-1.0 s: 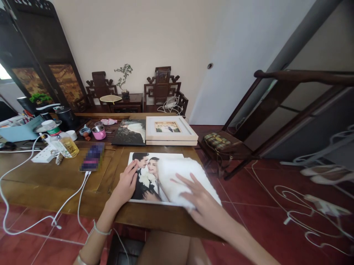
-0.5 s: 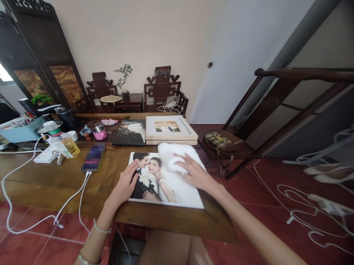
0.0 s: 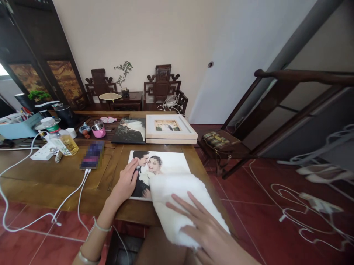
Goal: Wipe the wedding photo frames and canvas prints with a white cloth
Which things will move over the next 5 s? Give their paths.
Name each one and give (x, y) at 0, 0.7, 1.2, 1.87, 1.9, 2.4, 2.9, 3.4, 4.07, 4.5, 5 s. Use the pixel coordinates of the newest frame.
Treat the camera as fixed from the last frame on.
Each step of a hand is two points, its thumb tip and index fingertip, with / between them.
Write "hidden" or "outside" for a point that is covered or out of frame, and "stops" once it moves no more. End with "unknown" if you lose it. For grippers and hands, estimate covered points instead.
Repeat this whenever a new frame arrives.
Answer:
white cloth: (185, 206) (177, 190) (175, 157) (170, 168) (171, 163) (168, 201) (156, 172) (178, 176) (173, 156) (194, 208) (178, 155)
left hand: (137, 171)/(141, 161) (137, 172)/(140, 162) (136, 172)/(140, 162) (136, 172)/(140, 162) (136, 172)/(140, 162) (135, 172)/(140, 162) (131, 167)/(135, 157) (138, 173)/(143, 165) stops
right hand: (203, 241)/(182, 235) (185, 216)/(166, 211) (176, 172)/(164, 166) (173, 185)/(159, 179) (171, 179)/(159, 173) (177, 231)/(156, 223) (159, 194)/(145, 189) (183, 194)/(170, 192) (165, 162)/(159, 162) (214, 242)/(198, 243) (177, 167)/(169, 165)

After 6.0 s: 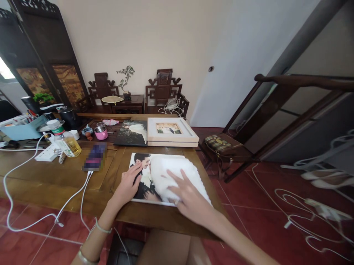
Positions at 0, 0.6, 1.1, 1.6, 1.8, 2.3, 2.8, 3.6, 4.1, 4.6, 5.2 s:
white cloth: (178, 181) (175, 159) (173, 190) (173, 171) (177, 203) (180, 157) (192, 206) (184, 195) (170, 158) (172, 205) (165, 160)
right hand: (182, 201)/(165, 195) (175, 174)/(164, 169) (185, 217)/(165, 211) (175, 190)/(160, 183) (190, 233)/(171, 230) (182, 167)/(174, 167) (208, 234)/(189, 232) (194, 222)/(178, 219) (171, 171)/(159, 167) (181, 236)/(158, 226) (163, 172)/(153, 171)

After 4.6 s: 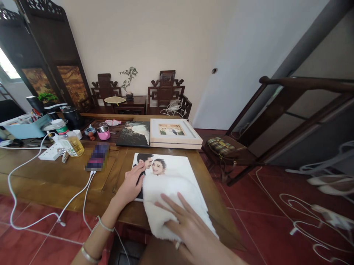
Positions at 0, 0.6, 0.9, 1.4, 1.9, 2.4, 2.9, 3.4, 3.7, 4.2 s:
white cloth: (175, 207) (169, 161) (180, 206) (169, 166) (176, 190) (147, 154) (185, 158) (190, 195) (183, 161) (190, 197)
left hand: (143, 176)/(148, 168) (143, 176)/(148, 168) (143, 176)/(148, 168) (141, 172)/(144, 161) (144, 175)/(147, 164) (145, 176)/(149, 168) stops
right hand: (185, 239)/(161, 228) (166, 174)/(156, 172) (194, 237)/(168, 228) (164, 181)/(153, 175) (183, 213)/(172, 210) (139, 155)/(135, 155) (182, 159)/(179, 155) (198, 218)/(189, 208) (183, 163)/(178, 160) (193, 221)/(187, 221)

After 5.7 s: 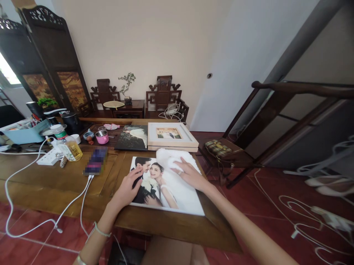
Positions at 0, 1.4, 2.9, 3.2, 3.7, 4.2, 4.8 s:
white cloth: (177, 162) (170, 199) (166, 181) (173, 195) (160, 181) (172, 172) (161, 161)
left hand: (142, 180)/(147, 172) (142, 180)/(147, 172) (140, 178)/(145, 168) (140, 178)/(144, 168) (134, 173)/(135, 161) (142, 179)/(147, 170) (141, 180)/(147, 170)
right hand: (173, 169)/(168, 167) (180, 225)/(165, 221) (172, 201)/(158, 199) (185, 219)/(170, 216) (158, 204)/(146, 201) (170, 184)/(164, 181) (155, 164)/(151, 164)

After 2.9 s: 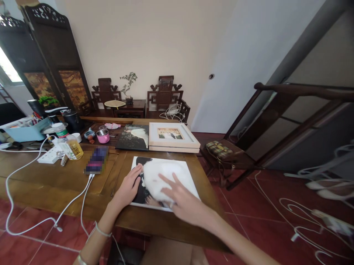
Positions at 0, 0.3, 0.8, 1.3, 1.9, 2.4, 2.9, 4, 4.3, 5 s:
white cloth: (167, 181) (175, 196) (161, 182) (173, 173) (162, 161) (191, 194) (183, 163) (182, 164) (192, 215) (181, 186)
left hand: (141, 178)/(146, 168) (141, 178)/(145, 168) (135, 173)/(136, 161) (143, 179)/(148, 170) stops
right hand: (173, 202)/(159, 199) (186, 220)/(171, 217) (159, 204)/(147, 202) (171, 185)/(165, 181) (156, 165)/(152, 164) (193, 219)/(188, 220) (182, 170)/(178, 167) (177, 173)/(171, 171) (203, 248)/(192, 250) (181, 197)/(169, 193)

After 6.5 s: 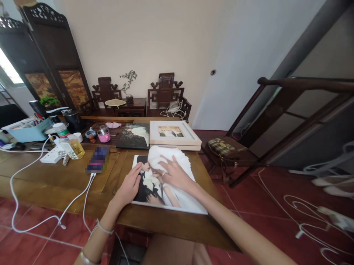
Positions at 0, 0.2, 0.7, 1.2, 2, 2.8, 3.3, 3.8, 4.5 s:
white cloth: (169, 163) (166, 183) (186, 169) (166, 202) (149, 157) (195, 214) (180, 161) (189, 202) (183, 198)
right hand: (164, 171)/(156, 170) (167, 205)/(155, 201) (179, 177)/(173, 174) (173, 233)/(154, 226) (142, 161)/(139, 161) (200, 246)/(192, 246) (175, 168)/(169, 167) (194, 228)/(187, 227) (184, 221)/(176, 221)

